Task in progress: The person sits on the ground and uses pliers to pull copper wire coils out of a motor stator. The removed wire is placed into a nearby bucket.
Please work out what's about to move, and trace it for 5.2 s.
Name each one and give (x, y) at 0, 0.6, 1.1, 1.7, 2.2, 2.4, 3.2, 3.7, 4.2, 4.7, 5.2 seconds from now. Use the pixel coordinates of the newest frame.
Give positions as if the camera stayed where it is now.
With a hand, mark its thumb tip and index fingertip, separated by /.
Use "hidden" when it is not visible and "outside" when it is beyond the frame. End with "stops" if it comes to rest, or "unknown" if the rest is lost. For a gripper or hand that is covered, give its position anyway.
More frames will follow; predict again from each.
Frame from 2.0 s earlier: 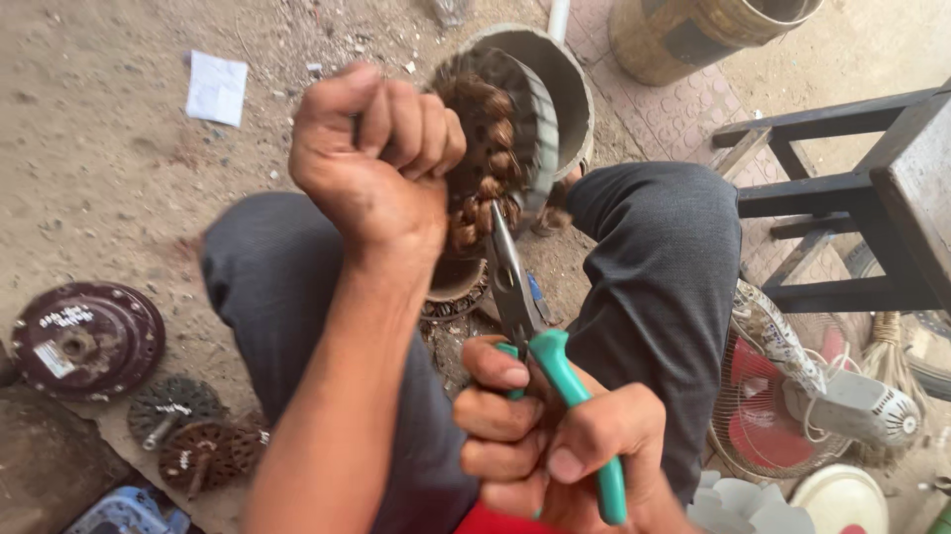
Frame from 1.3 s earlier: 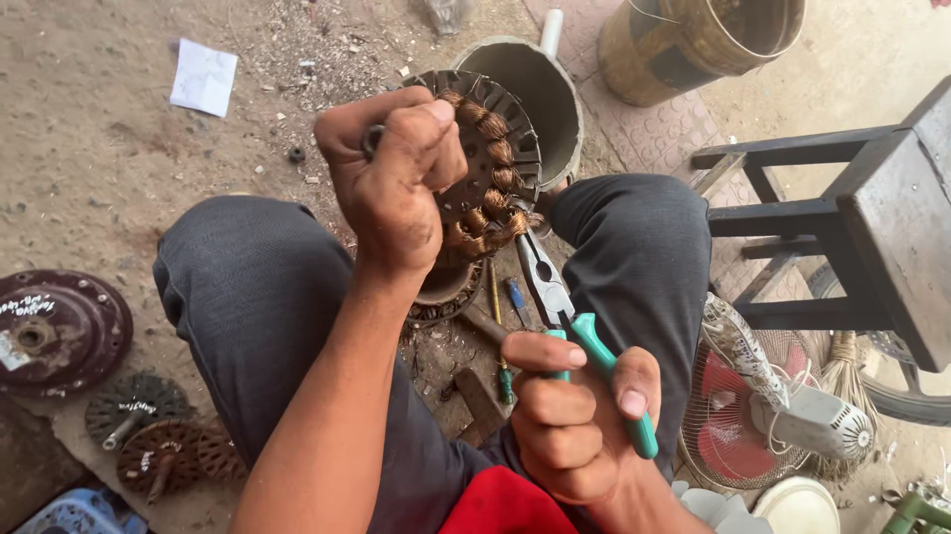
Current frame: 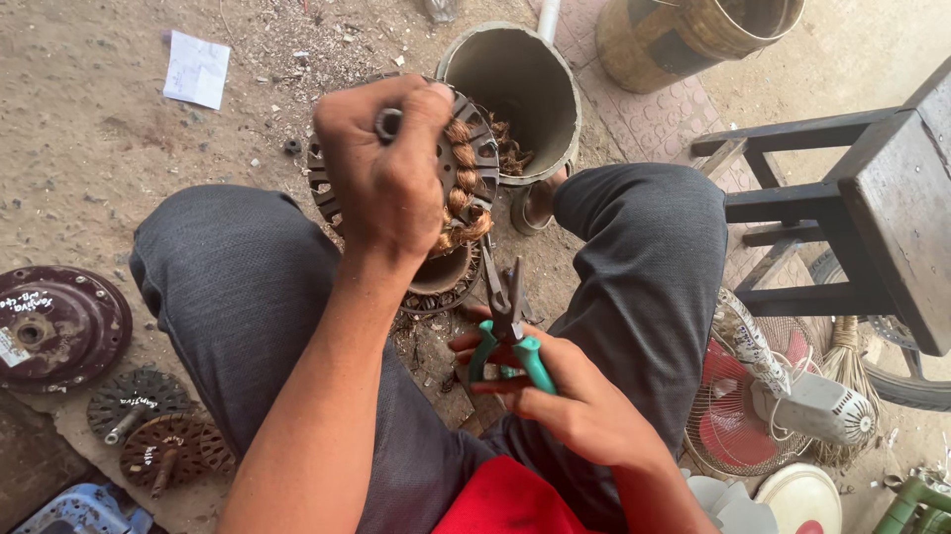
motor stator with copper coils: (416, 166) (402, 169) (455, 160) (430, 183) (431, 175) (429, 173) (390, 183) (392, 177) (397, 183) (407, 179) (403, 192)
green-handled needle-nose pliers: (508, 329) (514, 298) (556, 316) (520, 361) (512, 328) (515, 325) (521, 325) (533, 309) (521, 317) (525, 324) (509, 297)
left hand: (431, 89)/(435, 157) (477, 108)/(471, 170) (468, 124)/(455, 196) (397, 86)/(405, 155) (420, 95)/(443, 151) (435, 92)/(444, 166) (461, 115)/(469, 173) (486, 132)/(476, 185) (505, 143)/(509, 187) (519, 145)/(498, 200) (485, 136)/(486, 179)
right hand: (521, 402)/(469, 329) (501, 319)/(513, 265) (584, 333)/(537, 362) (520, 383)/(464, 366) (505, 350)/(467, 342) (505, 355)/(469, 336) (514, 394)/(495, 351) (537, 348)/(524, 314) (511, 359)/(497, 315) (510, 373)/(502, 313) (527, 331)/(523, 295)

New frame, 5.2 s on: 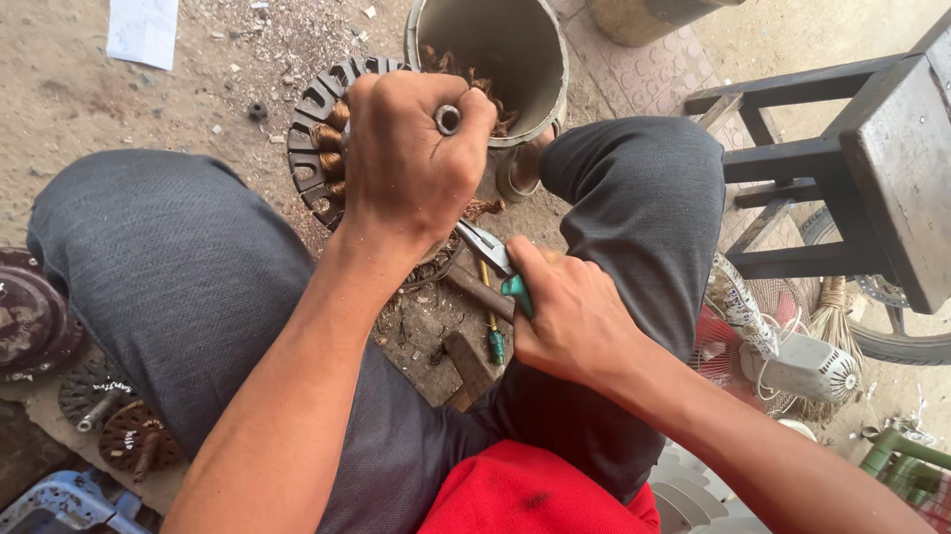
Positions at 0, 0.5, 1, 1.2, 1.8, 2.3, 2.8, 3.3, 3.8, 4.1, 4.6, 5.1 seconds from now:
motor stator with copper coils: (383, 151) (395, 147) (384, 139) (394, 154) (390, 160) (375, 150) (382, 144) (370, 148) (338, 126) (351, 93) (365, 119) (410, 120)
green-handled needle-nose pliers: (502, 267) (508, 290) (539, 297) (569, 300) (515, 292) (519, 277) (516, 300) (530, 312) (504, 239) (496, 207) (517, 217) (555, 273)
left hand: (472, 85)/(475, 136) (458, 67)/(458, 137) (421, 52)/(441, 115) (394, 38)/(394, 108) (383, 45)/(384, 110) (406, 44)/(414, 111) (406, 37)/(416, 109) (411, 25)/(414, 111) (409, 33)/(425, 114) (405, 38)/(429, 120) (401, 59)/(421, 135) (411, 59)/(408, 153)
right hand: (522, 302)/(517, 264) (495, 343)/(463, 286) (523, 340)/(509, 305) (552, 364)/(533, 274) (534, 333)/(515, 283) (539, 335)/(523, 250) (518, 386)/(491, 314) (538, 371)/(526, 292) (517, 279)/(530, 251) (519, 249)/(535, 207) (528, 266)/(548, 221) (519, 309)/(519, 285)

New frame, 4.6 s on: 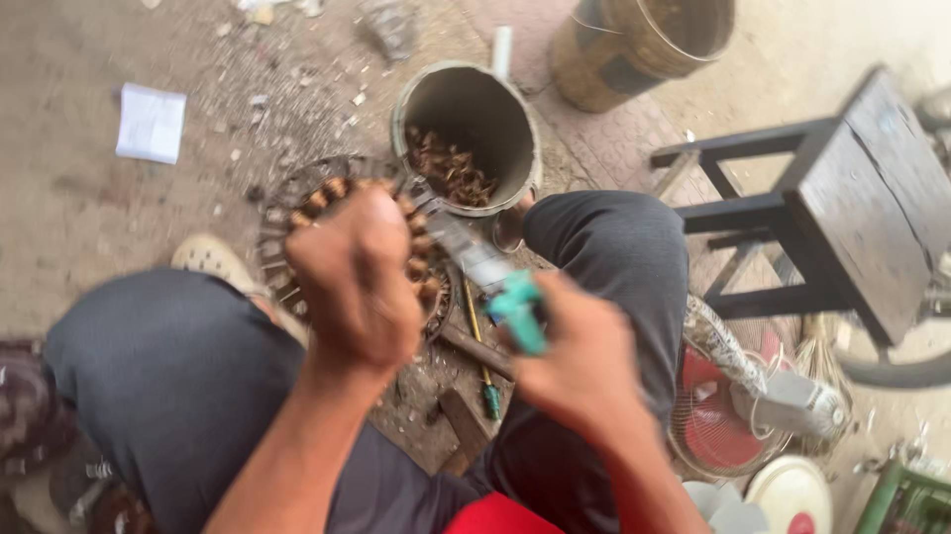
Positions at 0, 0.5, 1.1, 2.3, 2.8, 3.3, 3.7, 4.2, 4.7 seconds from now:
motor stator with copper coils: (354, 245) (393, 240) (427, 243) (482, 251) (481, 250) (415, 267) (383, 263) (377, 254) (365, 260)
green-handled needle-nose pliers: (502, 289) (541, 339) (508, 404) (582, 401) (553, 403) (491, 338) (456, 330) (481, 270) (494, 288)
left hand: (381, 199)/(404, 246) (390, 195)/(394, 263) (356, 171)/(356, 259) (434, 228)/(403, 283) (460, 242)/(434, 295) (419, 230)/(405, 268) (349, 231)/(355, 250) (351, 217)/(325, 219) (327, 223)/(336, 229)
right hand: (516, 334)/(531, 291) (510, 377)/(509, 351) (541, 497)/(443, 432) (623, 471)/(588, 472) (591, 485)/(555, 476) (487, 374)/(474, 384) (465, 361)/(451, 353) (521, 297)/(508, 234) (499, 314)/(491, 274)

